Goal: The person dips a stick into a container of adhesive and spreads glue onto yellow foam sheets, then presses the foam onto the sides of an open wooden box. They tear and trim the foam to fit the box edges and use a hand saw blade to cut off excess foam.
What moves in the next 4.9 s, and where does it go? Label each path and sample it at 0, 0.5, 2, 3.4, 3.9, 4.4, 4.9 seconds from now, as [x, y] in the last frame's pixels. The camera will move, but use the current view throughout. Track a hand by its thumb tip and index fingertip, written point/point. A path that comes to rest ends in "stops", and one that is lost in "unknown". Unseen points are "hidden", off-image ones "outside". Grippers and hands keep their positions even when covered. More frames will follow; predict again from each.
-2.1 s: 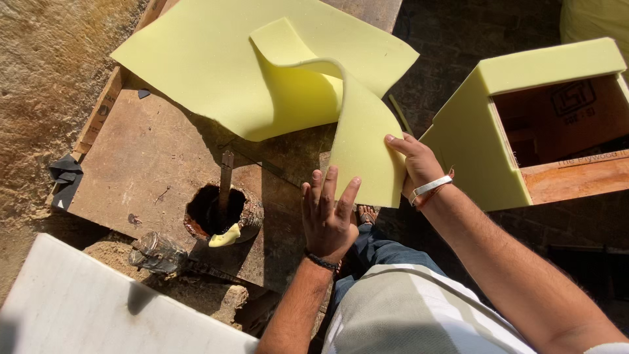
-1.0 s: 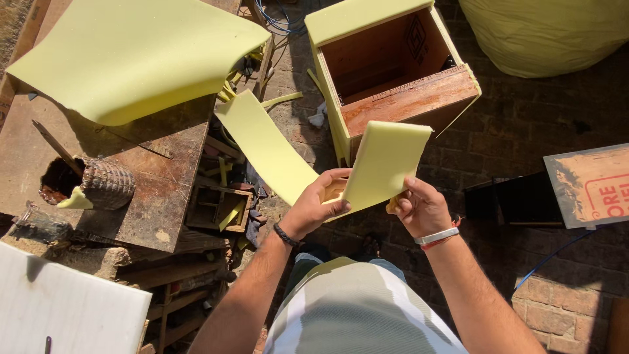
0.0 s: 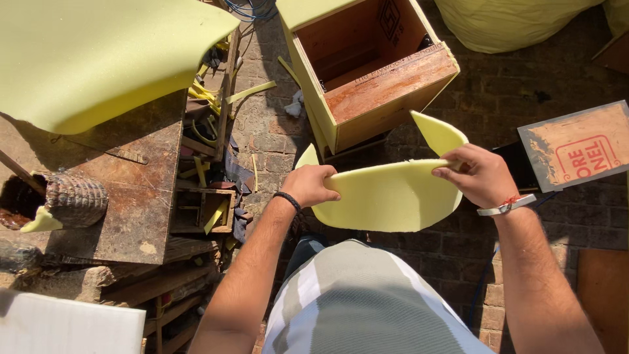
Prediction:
wide yellow foam strip: [388, 195] [350, 177] [402, 116] [397, 113] [386, 121] [385, 113] [389, 113]
left hand: [336, 200]/[333, 181] [327, 196]/[329, 178] [327, 148]/[320, 148] [351, 142]/[321, 130] [406, 121]/[382, 100] [423, 117]/[401, 91] [350, 140]/[323, 126]
right hand: [435, 174]/[444, 161] [371, 183]/[375, 158] [426, 97]/[430, 88] [446, 88]/[457, 84] [435, 91]/[449, 88] [427, 82]/[430, 86] [414, 89]/[415, 102]

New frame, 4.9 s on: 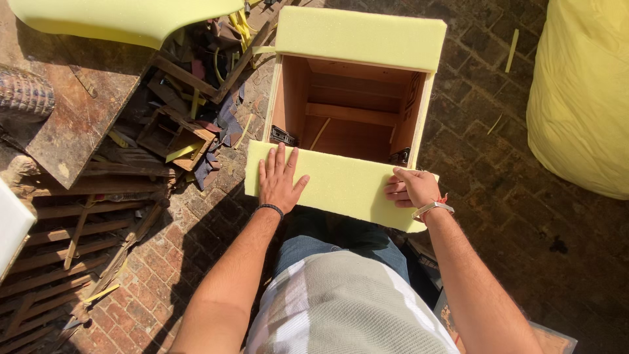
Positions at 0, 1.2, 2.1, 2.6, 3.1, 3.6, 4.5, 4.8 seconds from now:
wide yellow foam strip: [339, 185] [345, 175] [317, 173] stops
metal saw blade: [79, 75] [79, 75] [79, 75] [79, 75] [79, 75] [79, 75] [128, 92] [196, 126]
left hand: [308, 175]/[294, 146] [301, 193]/[294, 153] [269, 198]/[269, 186] [223, 221]/[224, 211] [204, 216]/[205, 206] [159, 187]/[161, 179] [158, 166]/[167, 161] [199, 154]/[208, 151]
right hand: [397, 171]/[391, 182] [375, 178]/[414, 155] outside unknown

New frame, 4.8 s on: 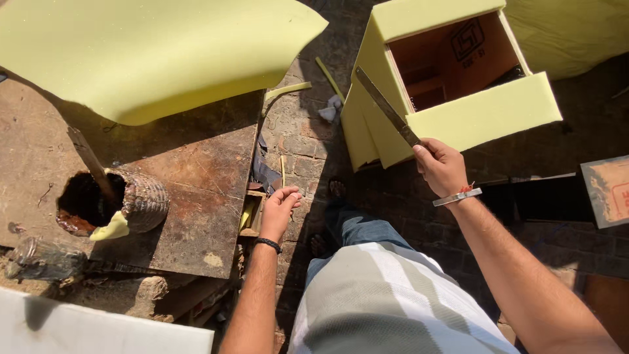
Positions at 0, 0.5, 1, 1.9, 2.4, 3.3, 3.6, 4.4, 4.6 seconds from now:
metal saw blade: [388, 110] [470, 129] [467, 80] [467, 60] [449, 74] [453, 92] [453, 101] [449, 129] [478, 111]
short yellow foam sliver: hidden hidden hidden hidden hidden [399, 160] [395, 163] [388, 173] [374, 175]
left hand: [296, 193]/[299, 188] [330, 182]/[333, 178] [362, 154]/[361, 155] [402, 155]/[396, 157] [399, 154]/[398, 159] [391, 152]/[389, 159] [385, 153]/[383, 160] [368, 160]/[367, 166] [355, 159]/[355, 165]
right hand: [412, 146]/[409, 144] [487, 129]/[481, 122] [460, 97]/[455, 95] [482, 107]/[477, 105] [462, 113]/[460, 113] [447, 125]/[447, 128] [443, 134]/[443, 136] [445, 159]/[444, 163] [476, 154]/[468, 156]

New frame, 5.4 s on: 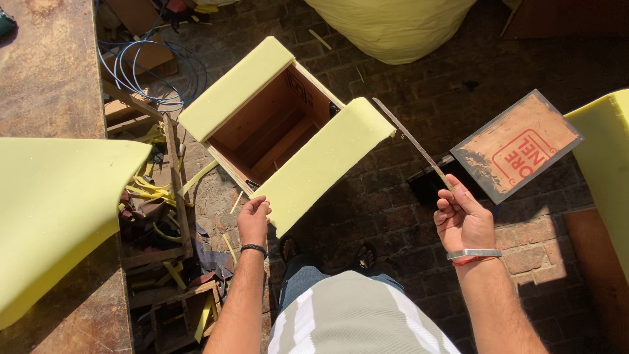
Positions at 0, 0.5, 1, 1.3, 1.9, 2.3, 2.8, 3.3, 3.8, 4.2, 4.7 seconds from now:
wide yellow foam strip: [319, 165] [319, 165] [319, 165] [319, 165] [319, 165] [319, 165] [319, 165] [319, 165] [319, 165] [319, 165] [309, 180]
metal saw blade: [415, 145] [397, 126] [363, 139] [356, 143] [403, 196] [417, 161] [322, 96] [285, 130] [309, 108] [382, 95] [394, 103]
rectangular yellow foam offcut: hidden hidden hidden hidden [389, 116] [391, 54] [123, 87] outside [50, 250] stops
left hand: [265, 202]/[264, 197] [292, 156]/[295, 154] [370, 100]/[371, 97] [355, 131]/[349, 130] [389, 118]/[387, 106] [349, 75]/[348, 67] [154, 207]/[149, 194] [107, 268]/[95, 268] [185, 217]/[170, 219] [282, 170]/[282, 166] [333, 139]/[315, 133]
right hand: [458, 185]/[448, 177] [408, 181]/[411, 174] [390, 168]/[389, 163] [383, 170]/[382, 167] [440, 232]/[438, 225] [440, 197]/[440, 189] [367, 134]/[360, 126] [333, 159]/[328, 152] [351, 152]/[351, 148] [407, 146]/[404, 143] [434, 142]/[430, 140]

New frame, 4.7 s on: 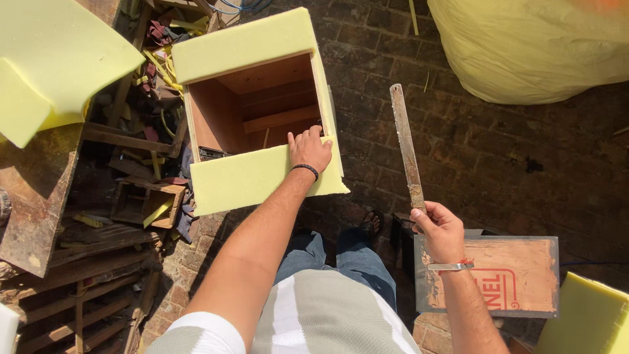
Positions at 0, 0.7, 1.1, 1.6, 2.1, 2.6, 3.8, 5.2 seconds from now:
wide yellow foam strip: [263, 177] [253, 187] [254, 181] stops
metal saw blade: [407, 148] [366, 150] [324, 170] [323, 182] [328, 188] [337, 226] [302, 140] [254, 174]
left hand: [331, 143]/[320, 126] [312, 170]/[302, 143] [317, 178]/[307, 152] [321, 170]/[309, 142] [322, 164]/[314, 138] [321, 155]/[314, 131] [267, 231]/[267, 218] [263, 182]/[268, 183]
right hand: [414, 211]/[414, 205] [373, 204]/[366, 205] [329, 214]/[322, 223] [326, 227]/[319, 235] [331, 233]/[325, 242] [344, 272]/[339, 283] [353, 182]/[351, 184] [280, 172]/[281, 164]

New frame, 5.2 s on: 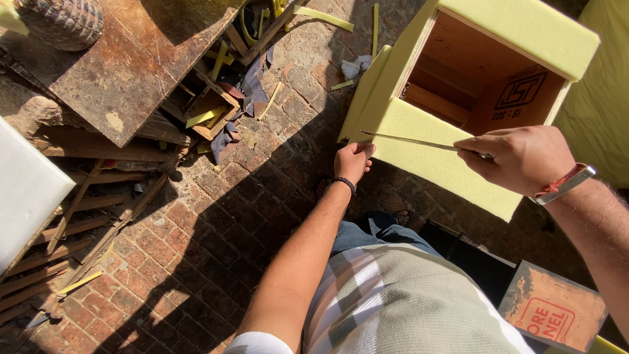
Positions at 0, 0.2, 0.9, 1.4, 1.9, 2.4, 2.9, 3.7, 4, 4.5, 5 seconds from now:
metal saw blade: [418, 142] [412, 140] [411, 151] [436, 162] [466, 179] [485, 194] [449, 176] [474, 118] [448, 89] [361, 50] outside
long narrow yellow foam strip: hidden hidden [377, 156] [367, 157] [364, 157] [346, 158] [336, 170] [243, 125] [228, 121] [266, 105] [266, 105]
left hand: [374, 145]/[373, 148] [374, 145]/[373, 147] [355, 151]/[348, 150] [328, 150]/[318, 148] [308, 143]/[304, 138] [291, 149]/[287, 145] [295, 142]/[298, 134] [228, 178]/[217, 174] [236, 155]/[219, 149] [234, 136]/[236, 129] [228, 106]/[233, 102]
right hand: [465, 157]/[462, 148] [453, 149]/[451, 142] [438, 148]/[443, 151] [464, 166]/[466, 168] [497, 187]/[494, 185] [515, 203]/[505, 199] [498, 206]/[492, 197] [510, 170]/[500, 172] [458, 153]/[444, 136] [367, 114]/[358, 103] outside

